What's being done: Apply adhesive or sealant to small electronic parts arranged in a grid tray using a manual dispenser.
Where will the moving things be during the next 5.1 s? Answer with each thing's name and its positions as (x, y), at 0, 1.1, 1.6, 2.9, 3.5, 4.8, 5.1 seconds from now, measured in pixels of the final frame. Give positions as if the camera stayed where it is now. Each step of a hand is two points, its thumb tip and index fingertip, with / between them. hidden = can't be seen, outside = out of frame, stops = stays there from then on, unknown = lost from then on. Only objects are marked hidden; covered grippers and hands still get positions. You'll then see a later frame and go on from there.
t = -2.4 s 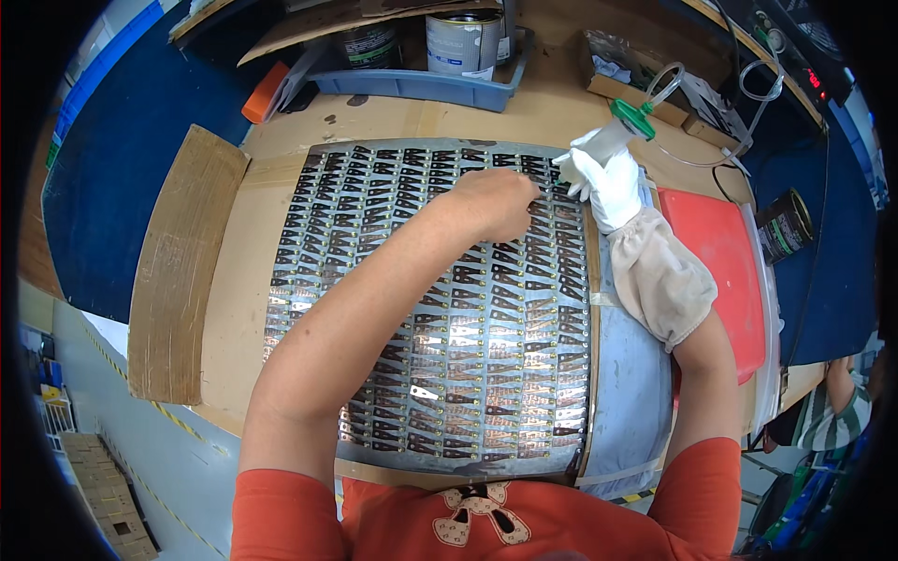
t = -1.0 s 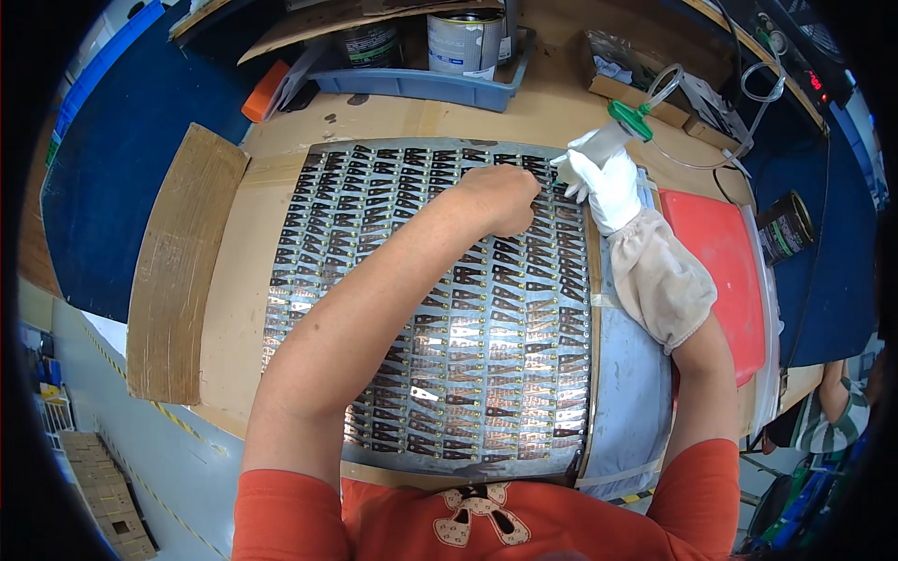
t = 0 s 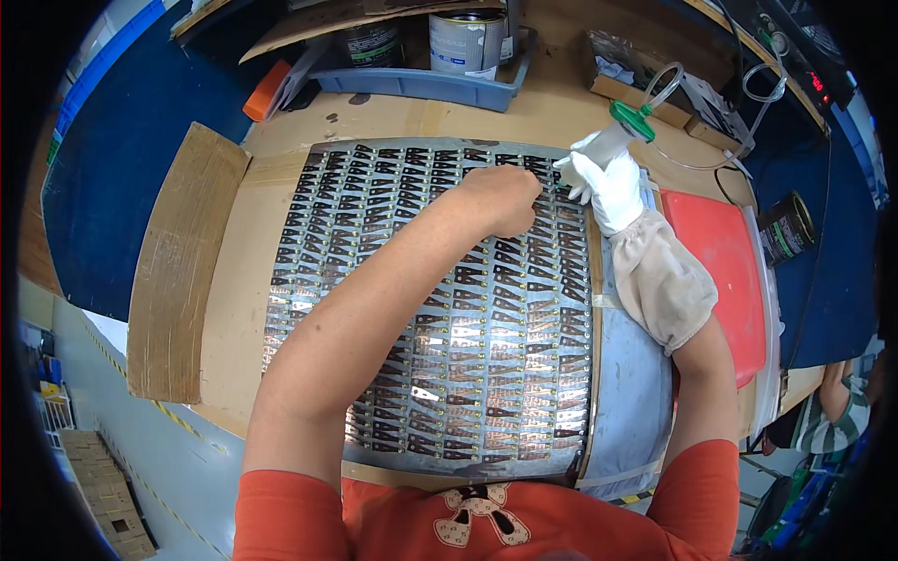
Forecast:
syringe dispenser with green cap: (608, 143) (611, 143) (611, 142) (613, 143) (626, 132) (702, 465) (697, 460)
right hand: (574, 158)/(579, 148) (574, 157)/(580, 149) (573, 157)/(579, 148) (577, 154)/(582, 144) (616, 123)/(597, 133) (693, 476)/(689, 463) (686, 477)/(683, 460)

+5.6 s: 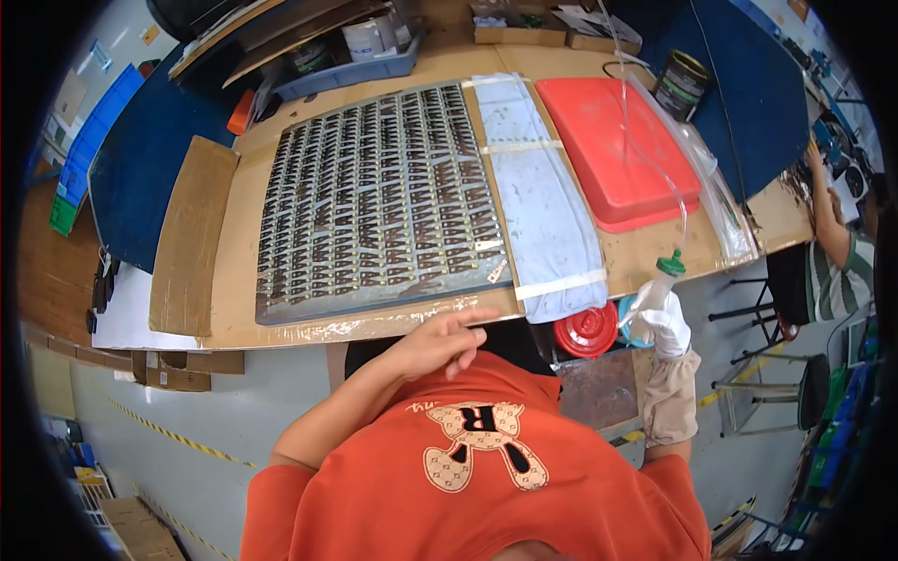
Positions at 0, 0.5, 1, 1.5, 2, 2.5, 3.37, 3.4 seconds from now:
syringe dispenser with green cap: (657, 292) (657, 243) (633, 238) stops
long brown cardboard strip: (189, 234) (189, 234) (189, 234) (189, 234) (209, 241) (152, 347) (151, 293) (151, 293)
left hand: (482, 333)/(494, 316) (254, 331)/(232, 295) (274, 317)/(261, 290) (266, 310)/(254, 288) (179, 319)/(168, 328) (158, 468)/(155, 457) (223, 319)/(224, 308) (232, 318)/(234, 305)
right hand: (648, 316)/(642, 301) (663, 272)/(639, 271) (641, 263)/(629, 271) (636, 265)/(625, 270) (641, 263)/(627, 259) (643, 259)/(633, 264) stops

